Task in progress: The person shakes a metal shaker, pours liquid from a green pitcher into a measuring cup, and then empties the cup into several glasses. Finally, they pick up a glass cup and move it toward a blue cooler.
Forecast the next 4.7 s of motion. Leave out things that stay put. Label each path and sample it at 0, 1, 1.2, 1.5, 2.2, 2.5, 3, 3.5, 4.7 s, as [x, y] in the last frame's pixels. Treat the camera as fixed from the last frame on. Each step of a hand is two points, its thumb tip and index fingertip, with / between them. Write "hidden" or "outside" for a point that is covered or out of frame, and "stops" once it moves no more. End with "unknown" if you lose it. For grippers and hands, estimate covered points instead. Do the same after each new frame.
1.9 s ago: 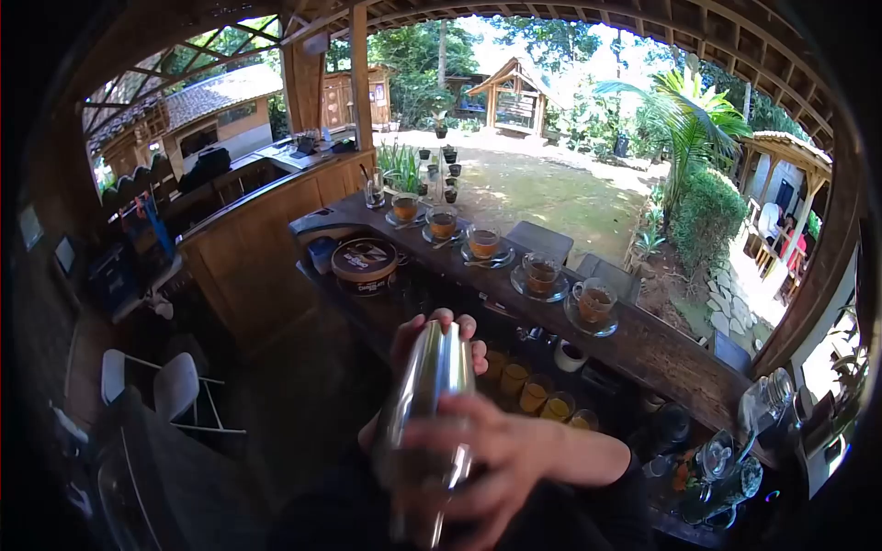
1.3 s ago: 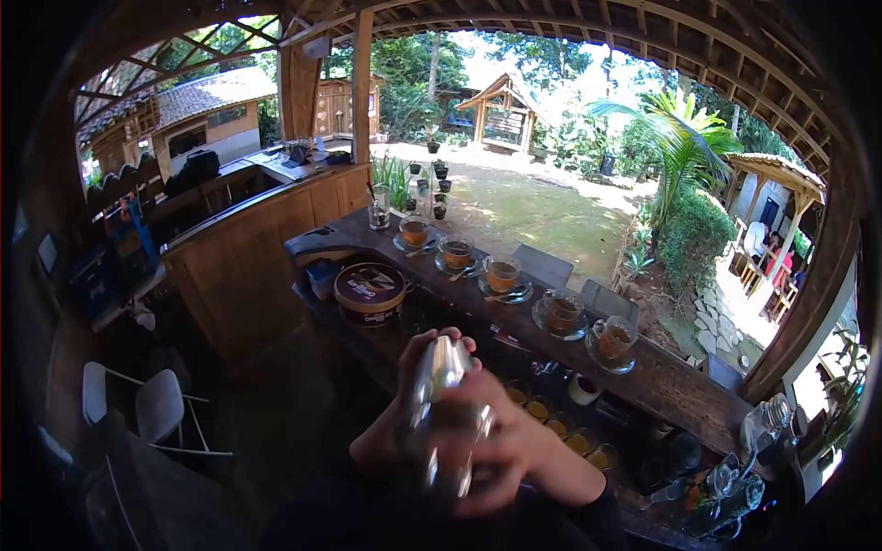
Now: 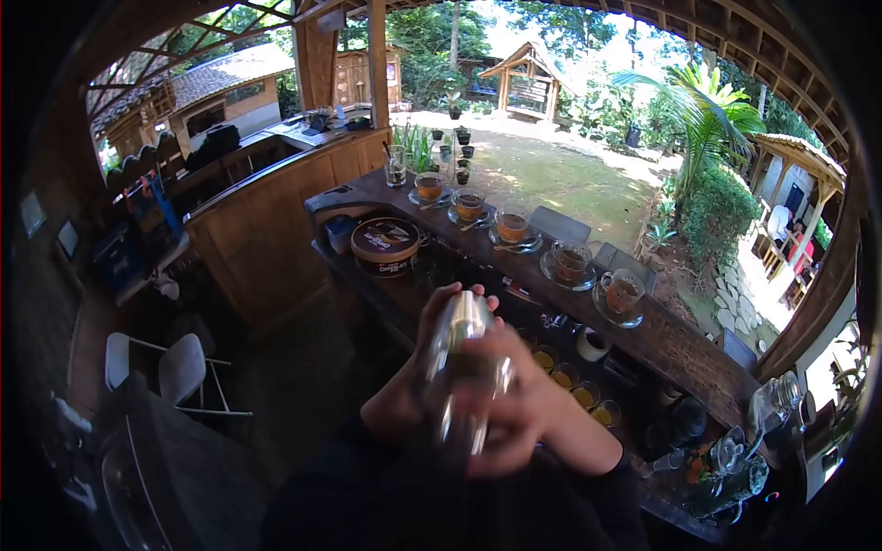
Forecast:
stainless steel cocktail shaker: [462, 369] [506, 312] [439, 355] [447, 280] [448, 311] [462, 360] [506, 427] [504, 412] [405, 295]
left hand: [456, 286]/[479, 292] [487, 306]/[508, 310] [447, 260]/[471, 264] [438, 260]/[458, 265] [463, 261]/[481, 261] [468, 263]/[494, 269] [489, 307]/[519, 314] [512, 286]/[538, 296] [417, 230]/[440, 235]
right hand: [454, 425]/[462, 409] [499, 353]/[525, 307] [448, 443]/[430, 461] [427, 322]/[444, 260] [431, 368]/[420, 357] [454, 452]/[446, 476] [507, 500]/[499, 520] [496, 492]/[480, 541] [385, 357]/[376, 309]

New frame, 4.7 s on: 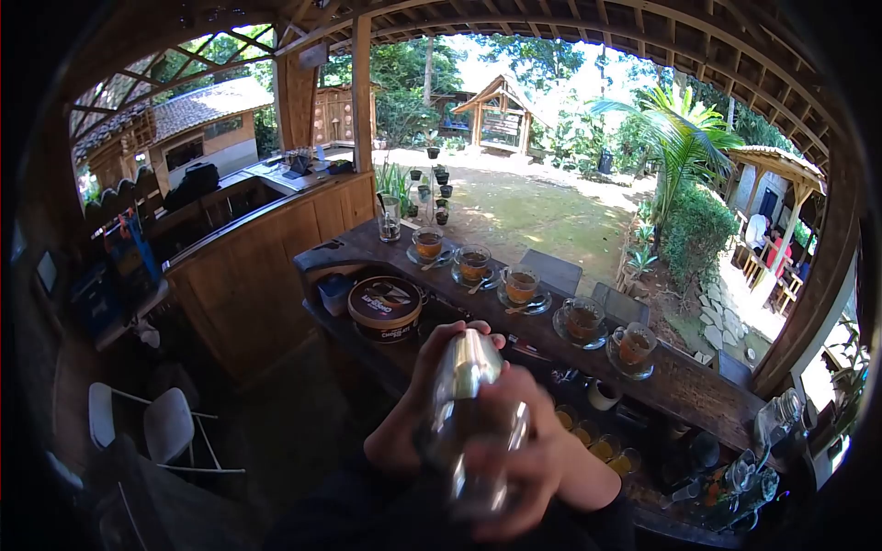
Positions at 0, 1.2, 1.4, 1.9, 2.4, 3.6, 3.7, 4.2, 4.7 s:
stainless steel cocktail shaker: [471, 416] [595, 443] [616, 538] [599, 507] [512, 435] [561, 524] [585, 503] [596, 507] [587, 445]
left hand: [458, 325]/[486, 330] [563, 417]/[587, 405] [596, 432]/[624, 434] [583, 408]/[608, 412] [495, 336]/[529, 341] [538, 394]/[578, 411] [557, 383]/[590, 396] [567, 431]/[593, 425] [554, 405]/[580, 402]
right hand: [473, 494]/[476, 464] [595, 493]/[635, 462] outside outside [509, 502]/[513, 531] outside outside outside [582, 494]/[625, 483]

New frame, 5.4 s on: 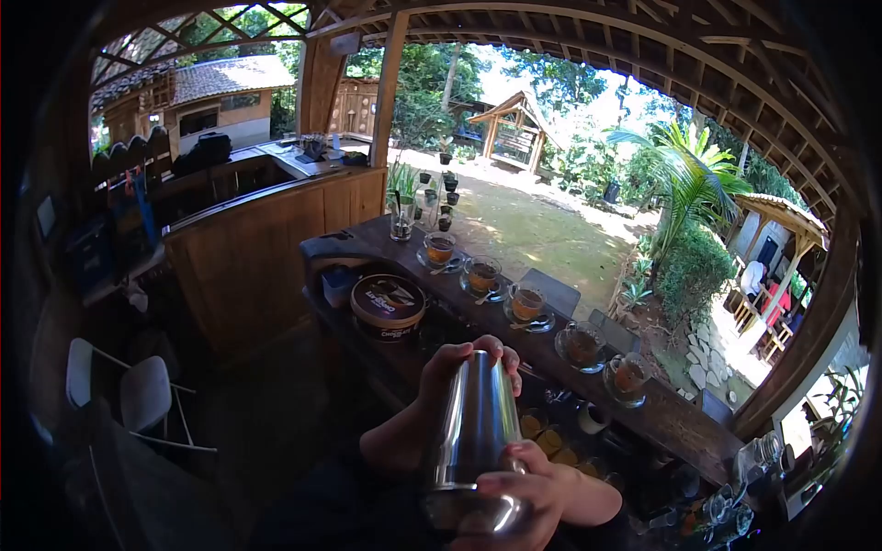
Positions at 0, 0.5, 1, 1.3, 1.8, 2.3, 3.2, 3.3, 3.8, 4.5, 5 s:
stainless steel cocktail shaker: [477, 452] [443, 409] [480, 415] [518, 505] outside [685, 548] [764, 538] [765, 511] [767, 492] [776, 513] [785, 516]
left hand: [466, 342]/[495, 351] [445, 309]/[471, 321] [479, 356]/[505, 355] [518, 387]/[554, 401] [580, 450]/[619, 463] [673, 470]/[685, 474] [799, 451]/[805, 461] [771, 444]/[776, 460] [757, 450]/[756, 475] [788, 441]/[788, 463] [781, 474]/[777, 493]
right hand: [468, 517]/[457, 521] [434, 476]/[427, 492] [474, 459]/[477, 456] outside outside outside unknown

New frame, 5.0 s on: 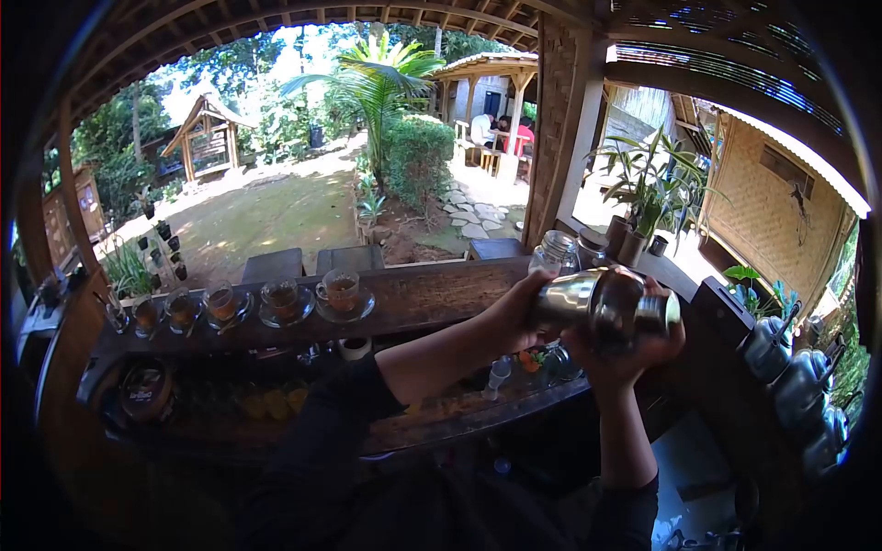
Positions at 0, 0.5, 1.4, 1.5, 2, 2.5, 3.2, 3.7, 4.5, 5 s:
stainless steel cocktail shaker: [604, 306] [608, 302] [533, 282] [508, 340] [476, 389] [512, 397] [594, 308] [582, 374] [404, 275] [158, 416]
left hand: [553, 272]/[575, 288] [551, 265]/[577, 276] [493, 273]/[516, 275] [477, 259]/[514, 262] [426, 269]/[475, 271] [470, 261]/[520, 261] [537, 287]/[557, 290] [535, 288]/[556, 279] [368, 279]/[392, 282] [156, 369]/[166, 351]
right hand: [562, 339]/[668, 306] [582, 331]/[681, 316] [491, 326]/[577, 273] [471, 408]/[541, 338] [487, 437]/[511, 335] [491, 456]/[572, 359] [575, 366]/[662, 308] [560, 407]/[623, 346] [391, 336]/[439, 255] [176, 449]/[136, 460]

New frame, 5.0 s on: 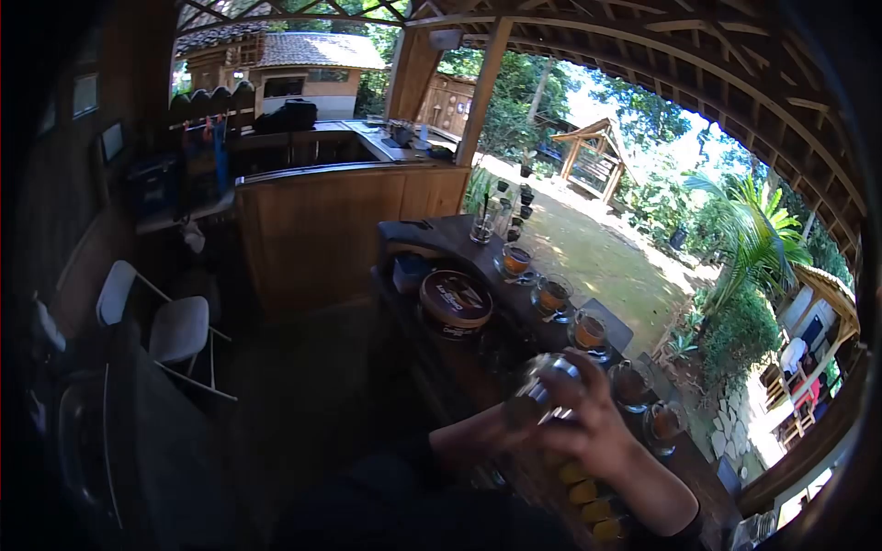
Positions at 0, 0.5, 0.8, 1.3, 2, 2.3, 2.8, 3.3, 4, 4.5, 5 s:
stainless steel cocktail shaker: [546, 393] [429, 371] [446, 301] [467, 327] [527, 476] [536, 525] [518, 519] [514, 463] [705, 453] hidden hidden
left hand: [566, 353]/[586, 352] [443, 295]/[470, 294] [433, 296]/[456, 293] [453, 296]/[476, 296] [493, 364]/[528, 362] [529, 404]/[563, 407] [506, 388]/[548, 392] [510, 342]/[548, 351] [676, 405]/[684, 411] unknown
right hand: [538, 434]/[530, 424] [420, 425]/[393, 407] [425, 346]/[431, 301] [449, 372]/[458, 329] [511, 526]/outside outside outside [500, 546]/outside [686, 484]/[740, 474] unknown

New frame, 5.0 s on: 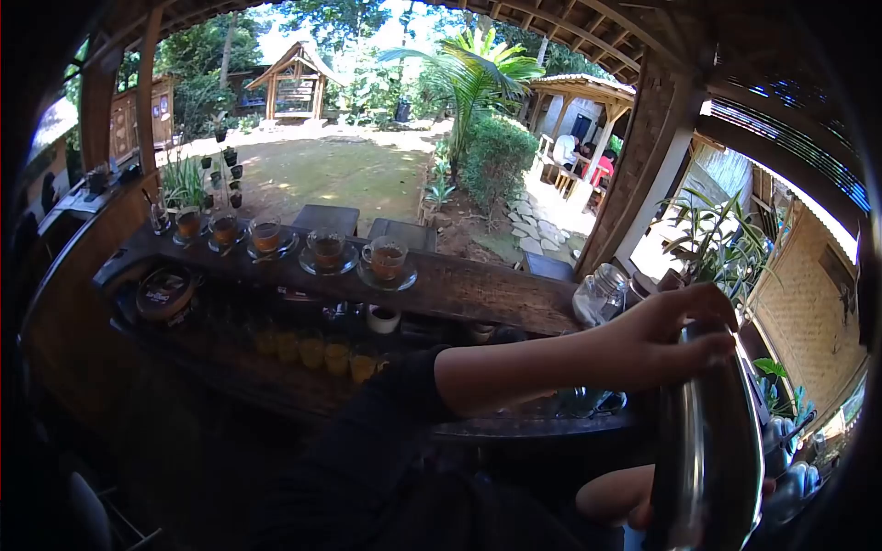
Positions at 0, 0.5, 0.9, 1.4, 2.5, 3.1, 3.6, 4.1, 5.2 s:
stainless steel cocktail shaker: [706, 441] [686, 427] [609, 431] [555, 369] [622, 443] [664, 467] [680, 427] [683, 371] [567, 421]
left hand: [724, 351]/[730, 338] [695, 305]/[710, 296] [595, 251]/[639, 251] [511, 185]/[564, 230] [583, 258]/[624, 276] [641, 317]/[668, 330] [647, 320]/[658, 328] [633, 306]/[642, 323] [532, 253]/[580, 276]
right hand: [692, 436]/[761, 467] [652, 404]/[747, 438] [569, 400]/[702, 459] [495, 354]/[664, 392] [544, 469]/[714, 477] [626, 522]/[744, 467] [654, 417]/[749, 428] [676, 413]/[739, 384] [570, 500]/[673, 459]

